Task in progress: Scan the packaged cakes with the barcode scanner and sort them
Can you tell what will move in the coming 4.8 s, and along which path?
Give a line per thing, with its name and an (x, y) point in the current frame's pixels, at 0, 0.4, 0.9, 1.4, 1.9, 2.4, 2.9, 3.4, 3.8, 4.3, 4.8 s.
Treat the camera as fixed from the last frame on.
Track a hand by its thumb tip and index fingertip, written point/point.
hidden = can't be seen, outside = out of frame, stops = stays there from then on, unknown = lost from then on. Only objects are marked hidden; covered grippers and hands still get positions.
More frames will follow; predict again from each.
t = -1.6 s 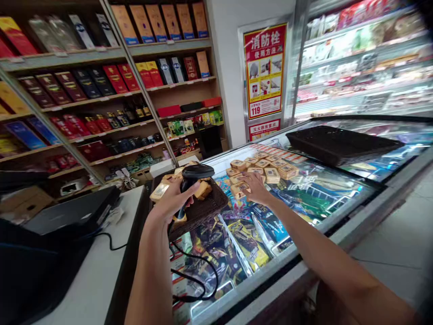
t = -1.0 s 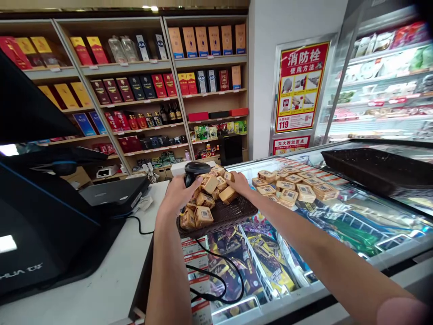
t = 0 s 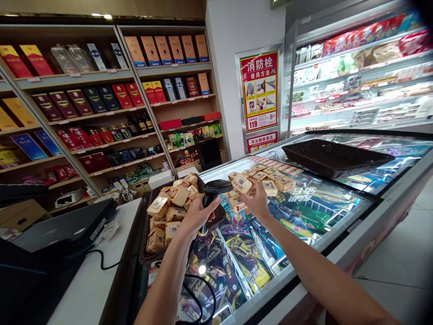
black handheld barcode scanner: (212, 191) (216, 190) (216, 190) (207, 187) (167, 187) (173, 187) (210, 190) (213, 188) (214, 189) (201, 185) (226, 190)
tan packaged cake: (242, 184) (241, 184) (252, 182) hidden hidden hidden hidden hidden hidden hidden hidden
tan packaged cake: (200, 204) (200, 204) (200, 204) (200, 204) (200, 204) (208, 191) (235, 182) (238, 181) (238, 182) (250, 175) (260, 169)
left hand: (224, 197)/(215, 203) (227, 197)/(217, 202) (226, 197)/(217, 201) (216, 194)/(210, 200) (180, 190)/(172, 198) (185, 191)/(179, 199) (219, 197)/(213, 202) (221, 197)/(214, 201) (223, 198)/(215, 201) (211, 191)/(203, 196) (236, 202)/(232, 202)
right hand: (240, 192)/(246, 179) (239, 193)/(243, 180) (249, 187)/(257, 179) unknown

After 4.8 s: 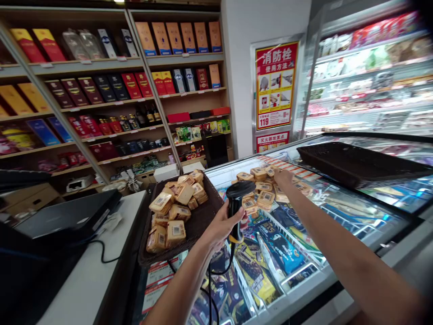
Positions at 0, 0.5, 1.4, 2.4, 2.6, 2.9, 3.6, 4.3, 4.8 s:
black handheld barcode scanner: (237, 194) (143, 182) (216, 189) (212, 189) (146, 186) (115, 197) (235, 195) (243, 192) (159, 182)
tan packaged cake: hidden (184, 196) (244, 187) hidden hidden hidden hidden hidden hidden
tan packaged cake: (161, 203) (161, 203) (161, 203) (161, 203) (159, 205) (157, 208) (257, 186) (264, 184) hidden
left hand: (249, 210)/(243, 207) (158, 185)/(153, 191) (225, 203)/(214, 208) (221, 207)/(216, 205) (150, 194)/(154, 200) (118, 200)/(125, 207) (240, 200)/(236, 212) (251, 210)/(244, 198) (162, 198)/(166, 183)
right hand: (272, 163)/(271, 162) (181, 205)/(186, 186) (244, 201)/(243, 177) (256, 184)/(266, 175) (200, 198)/(205, 183) (152, 221)/(162, 196) (249, 193)/(263, 177) (259, 189)/(267, 181) (223, 190)/(226, 180)

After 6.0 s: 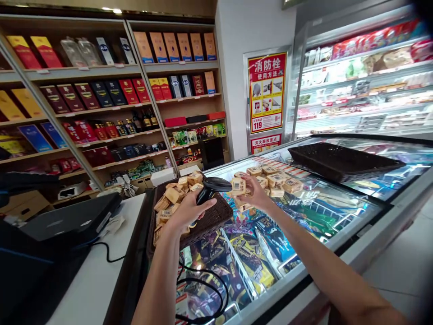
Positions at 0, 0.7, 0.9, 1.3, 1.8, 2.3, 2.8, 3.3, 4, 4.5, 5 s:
black handheld barcode scanner: (210, 188) (227, 187) (224, 186) (173, 181) (144, 187) (215, 186) (234, 188) (196, 180) (160, 184) (178, 186) (223, 184)
tan packaged cake: (239, 186) (250, 188) (243, 186) hidden hidden hidden hidden hidden hidden hidden hidden
tan packaged cake: hidden (201, 190) (201, 190) (201, 190) (197, 193) (243, 183) (259, 186) (299, 178) (297, 181) stops
tan packaged cake: hidden hidden hidden hidden hidden hidden hidden hidden (195, 180) (198, 180) (242, 187)
left hand: (218, 201)/(210, 204) (236, 198)/(228, 200) (234, 196)/(227, 198) (186, 189)/(178, 193) (157, 192)/(151, 199) (224, 195)/(216, 199) (242, 203)/(229, 207) (206, 189)/(197, 195) (171, 189)/(165, 195) (188, 192)/(184, 193) (229, 193)/(220, 199)
right hand: (237, 197)/(241, 179) (243, 196)/(245, 181) (243, 192)/(244, 181) (236, 193)/(234, 187) (194, 193)/(198, 187) (240, 188)/(245, 172) (258, 193)/(263, 178) (294, 177)/(304, 175) (193, 180)/(195, 175) (199, 186)/(198, 174) (243, 193)/(245, 176)

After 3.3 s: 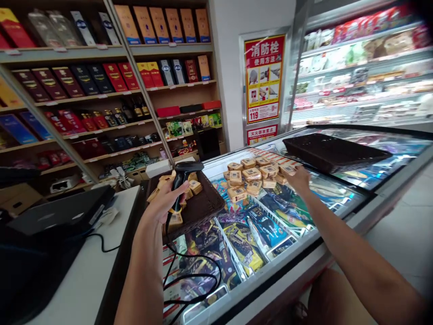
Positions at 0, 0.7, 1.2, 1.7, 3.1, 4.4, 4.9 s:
black handheld barcode scanner: (184, 172) (148, 177) (167, 179) (211, 176) (129, 186) (272, 172) (180, 193)
tan packaged cake: hidden (187, 172) (190, 172) (233, 178) (280, 198) stops
tan packaged cake: hidden hidden hidden hidden (169, 182) (294, 182) (295, 194)
left hand: (194, 182)/(186, 187) (159, 182)/(154, 188) (177, 185)/(174, 186) (217, 185)/(209, 191) (138, 186)/(139, 194) (285, 175)/(271, 185) (188, 193)/(185, 204)
right hand: (284, 168)/(293, 166) (185, 173)/(187, 168) (191, 178)/(190, 166) (233, 185)/(236, 168) (167, 178)/(168, 176) (292, 181)/(298, 177) (206, 194)/(206, 187)

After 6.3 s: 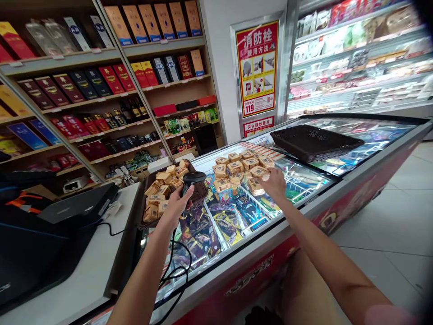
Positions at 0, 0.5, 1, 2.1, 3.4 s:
black handheld barcode scanner: (191, 181) (158, 184) (109, 216) (184, 183) (135, 197)
tan packaged cake: (260, 173) (279, 179) stops
tan packaged cake: hidden hidden (157, 217) (236, 188) (241, 195)
left hand: (196, 186)/(193, 192) (164, 187)/(162, 195) (116, 217)/(118, 225) (190, 188)/(186, 194) (140, 202)/(143, 209)
right hand: (258, 177)/(266, 170) (261, 173)/(271, 166) (160, 208)/(164, 202) (236, 194)/(239, 187) (165, 197)/(168, 184)

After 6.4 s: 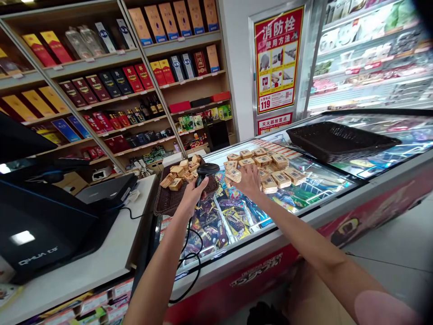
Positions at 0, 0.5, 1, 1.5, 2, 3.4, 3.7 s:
black handheld barcode scanner: (204, 172) (179, 181) (141, 196) (148, 194) (168, 185) (141, 200) (130, 211)
tan packaged cake: hidden hidden (185, 180) (192, 180) (199, 179) hidden hidden
left hand: (210, 177)/(207, 183) (184, 184)/(183, 192) (145, 199)/(148, 207) (152, 196)/(154, 204) (174, 188)/(173, 196) (147, 201)/(148, 211) (135, 212)/(139, 221)
right hand: (232, 181)/(239, 172) (227, 191)/(231, 180) (184, 181)/(188, 176) unknown

